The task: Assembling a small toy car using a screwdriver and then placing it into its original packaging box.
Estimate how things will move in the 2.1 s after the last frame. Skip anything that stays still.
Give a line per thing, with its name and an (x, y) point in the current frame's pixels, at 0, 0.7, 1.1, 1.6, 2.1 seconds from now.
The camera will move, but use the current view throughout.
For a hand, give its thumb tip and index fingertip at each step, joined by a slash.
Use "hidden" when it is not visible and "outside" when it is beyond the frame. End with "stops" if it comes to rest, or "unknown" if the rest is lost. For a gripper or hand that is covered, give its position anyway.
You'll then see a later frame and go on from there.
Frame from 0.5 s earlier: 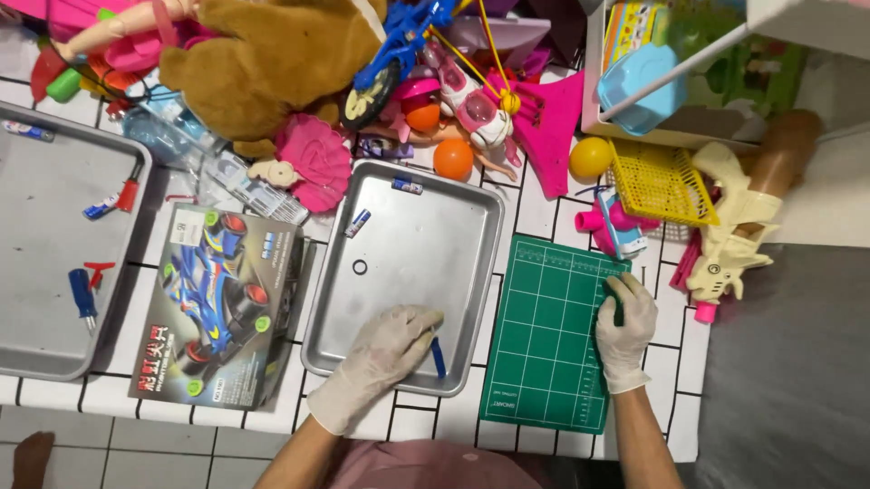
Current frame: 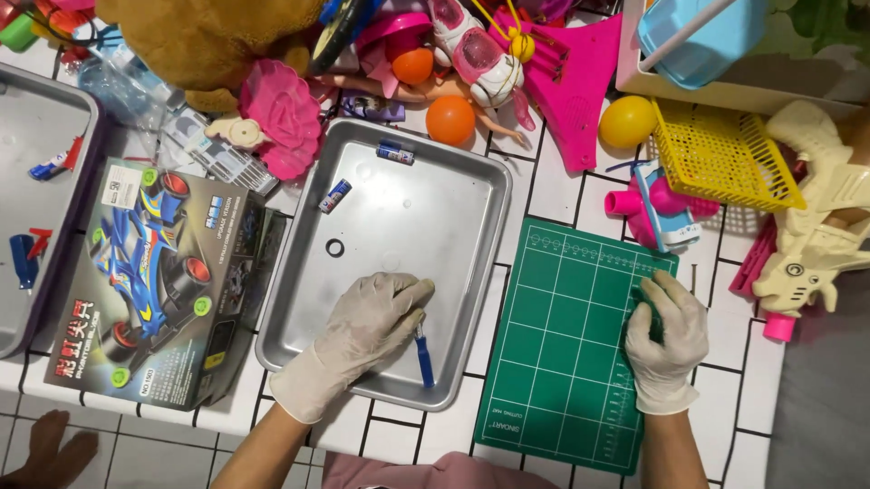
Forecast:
toy car box with blue race car picture: (154, 285) (154, 285) (150, 252) (147, 248) (444, 304)
left hand: (418, 310)/(431, 289) (94, 359)/(15, 342) (89, 318)/(77, 365) (49, 324)/(50, 320) (344, 376)/(351, 345)
right hand: (649, 295)/(643, 282) (596, 355)/(601, 322) (600, 348)/(603, 319) (609, 346)/(613, 317) (632, 357)/(636, 321)

